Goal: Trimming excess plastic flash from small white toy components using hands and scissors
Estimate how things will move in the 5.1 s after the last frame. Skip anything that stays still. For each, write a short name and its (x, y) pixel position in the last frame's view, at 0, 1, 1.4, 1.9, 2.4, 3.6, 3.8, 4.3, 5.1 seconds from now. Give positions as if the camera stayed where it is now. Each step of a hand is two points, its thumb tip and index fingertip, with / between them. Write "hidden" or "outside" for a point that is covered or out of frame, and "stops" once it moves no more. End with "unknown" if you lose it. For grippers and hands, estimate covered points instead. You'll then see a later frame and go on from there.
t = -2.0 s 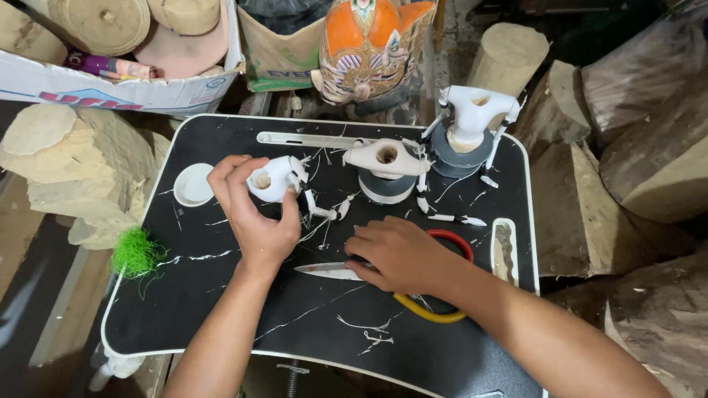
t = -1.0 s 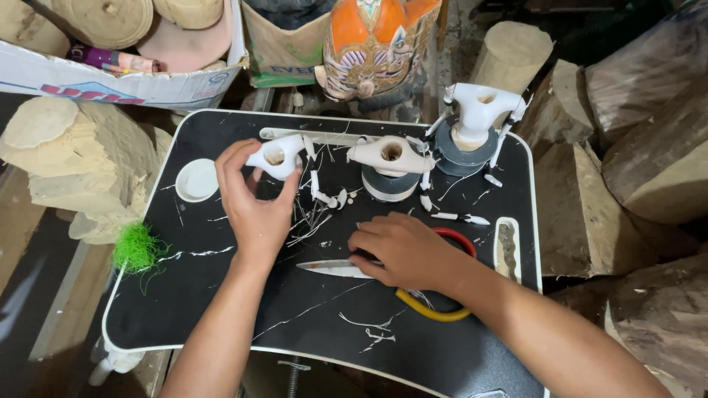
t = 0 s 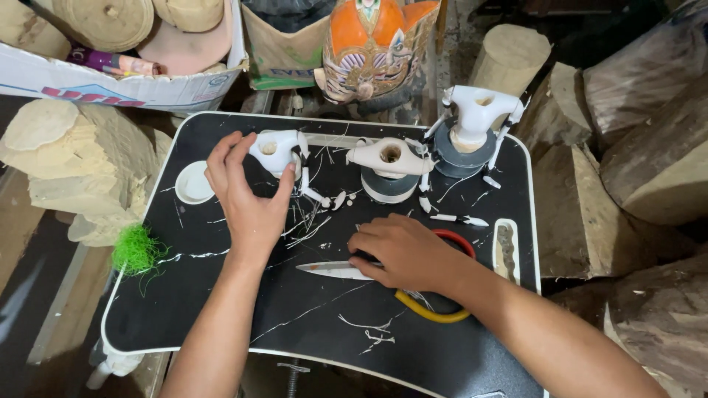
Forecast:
thin green thread: hidden hidden hidden hidden (346, 234) (337, 212) (346, 216) (361, 224) hidden
left hand: (293, 166)/(254, 137) (308, 233)/(308, 219) (308, 230)/(306, 228) (343, 246)/(336, 248) (350, 228)/(346, 229) (292, 202)/(292, 203) (333, 223)/(333, 215) (359, 226)/(359, 226) (357, 248)/(363, 232)
right hand: (353, 261)/(353, 254) (353, 259)/(354, 254) (355, 259)/(354, 254) (344, 263)/(343, 224) (349, 241)/(341, 232) (367, 214)/(365, 208) (368, 215)/(365, 208) (364, 221)/(362, 214) (355, 238)/(350, 218)

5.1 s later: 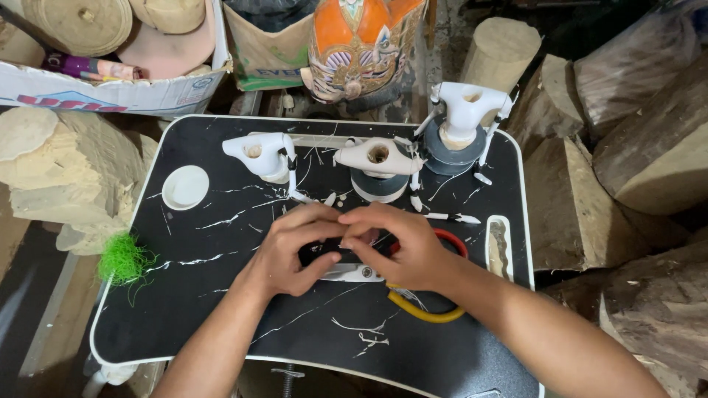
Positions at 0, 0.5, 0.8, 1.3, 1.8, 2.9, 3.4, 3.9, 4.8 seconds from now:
small white jointed puppet arm: (452, 218) (452, 218) hidden hidden hidden (303, 221) stops
left hand: (346, 252)/(352, 235) (342, 231)/(347, 239) (341, 231)/(348, 240) (341, 230)/(346, 240) (351, 242)/(353, 220) (341, 220)/(341, 211) (339, 219)/(338, 218) (336, 218)/(336, 217) (345, 229)/(339, 212)
right hand: (343, 241)/(337, 222) (396, 232)/(376, 220) (416, 227)/(395, 205) (422, 218)/(401, 202) (358, 238)/(346, 227) (352, 219)/(350, 195) (353, 217)/(346, 210) (356, 213)/(348, 209) (358, 214)/(352, 211)

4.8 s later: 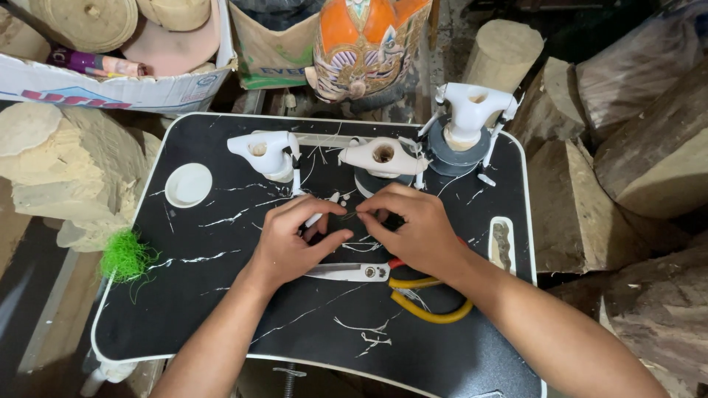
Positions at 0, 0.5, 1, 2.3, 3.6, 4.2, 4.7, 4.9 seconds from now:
small white jointed puppet arm: (313, 220) (315, 223) (315, 223) (315, 229) (348, 234) (348, 234) (349, 231) (348, 225)
left hand: (350, 228)/(345, 211) (346, 215)/(348, 212) (345, 213)/(347, 213) (348, 221)/(349, 220) (357, 234)/(356, 208) (359, 234)/(359, 209) (357, 236)/(357, 201) (354, 233)/(345, 198)

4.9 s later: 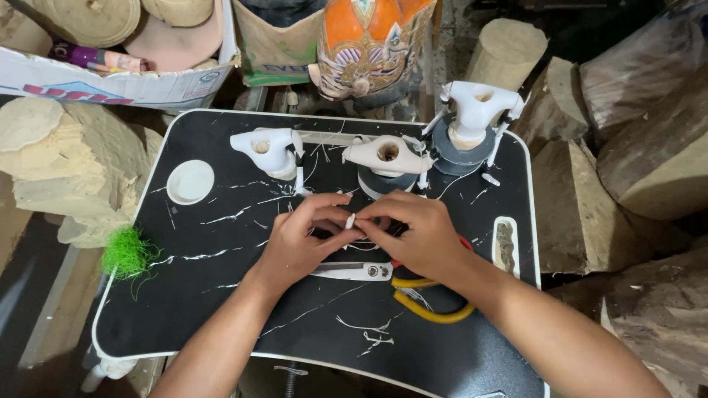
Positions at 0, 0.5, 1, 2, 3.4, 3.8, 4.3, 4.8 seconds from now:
small white jointed puppet arm: (350, 223) (349, 223) (342, 231) (294, 214) (302, 214) (302, 213) (283, 204) (262, 202)
thin green thread: hidden hidden hidden (341, 211) (329, 213) (328, 215) (317, 195) (312, 182)
bunch of white string pieces: (362, 244) (362, 244) (362, 244) (362, 244) (338, 243) (335, 240) (330, 236) (336, 219)
left hand: (356, 232)/(347, 196) (361, 231)/(354, 206) (349, 219)/(350, 214) (275, 198)/(283, 197) (288, 193)/(294, 195) (287, 193)/(293, 195) (260, 188)/(268, 185) (232, 188)/(237, 183)
right hand: (364, 219)/(361, 219) (355, 221)/(352, 210) (353, 224)/(353, 212) (384, 212)/(362, 201) (345, 244)/(341, 242) (342, 244)/(346, 246) (350, 230)/(338, 223) (357, 216)/(351, 205)

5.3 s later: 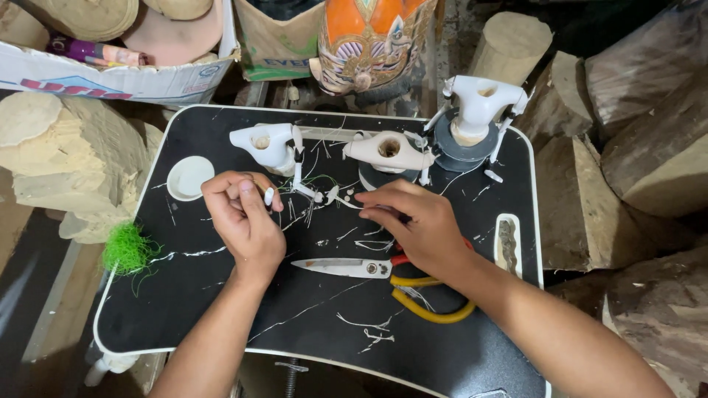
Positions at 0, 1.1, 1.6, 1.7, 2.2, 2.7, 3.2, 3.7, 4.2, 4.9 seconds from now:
small white jointed puppet arm: (269, 197) (277, 199) (277, 198) (277, 199) (279, 199) (280, 200) (282, 200) (284, 200) (288, 202) (280, 202)
thin green thread: (317, 178) (323, 184) (326, 185) (326, 185) (327, 188) stops
bunch of white string pieces: (346, 203) (353, 211) (347, 205) (347, 205) (348, 211) (345, 220) (346, 216) (345, 214) (358, 212) (361, 209)
left hand: (241, 183)/(246, 178) (251, 184)/(256, 180) (251, 183)/(258, 180) (252, 184)/(258, 180) (254, 183)/(261, 181) (256, 184)/(263, 180) (259, 184)/(267, 181) (261, 184)/(267, 180) (264, 186)/(273, 183) (255, 187)/(263, 184)
right hand: (363, 209)/(357, 199) (365, 213)/(362, 205) (362, 214)/(357, 202) (361, 210)/(354, 198) (362, 214)/(359, 204) (361, 218)/(359, 212) (362, 212)/(358, 207) (364, 210)/(359, 208) (374, 200)/(371, 195) (379, 198)/(376, 192)

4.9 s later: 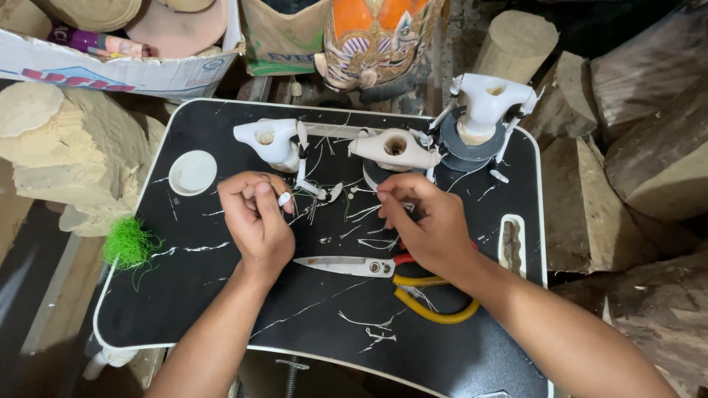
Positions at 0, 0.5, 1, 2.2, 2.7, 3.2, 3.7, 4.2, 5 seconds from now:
small white jointed puppet arm: (283, 199) (281, 199) (286, 202) (293, 205) (298, 206) (304, 207) (305, 208) (303, 206) (288, 196)
thin green thread: (334, 189) (335, 187) (336, 191) (338, 199) (338, 205) (339, 210) (339, 212) (338, 210) (343, 195)
bunch of white string pieces: (365, 207) (365, 209) (359, 215) (344, 224) (339, 239) (343, 245) (346, 251) (355, 245) (356, 234)
left hand: (258, 184)/(266, 180) (257, 184)/(262, 180) (260, 186)/(266, 182) (271, 187)/(276, 185) (277, 188)/(284, 187) (286, 190)/(292, 190) (286, 190)/(292, 190) (286, 188)/(293, 190) (266, 179)/(273, 178)
right hand: (384, 196)/(381, 190) (383, 198)/(379, 192) (375, 204)/(372, 196) (366, 224)/(361, 203) (362, 239)/(344, 225) (356, 243)/(336, 231) (362, 238)/(341, 240) (361, 247)/(351, 240) (360, 232)/(363, 224)

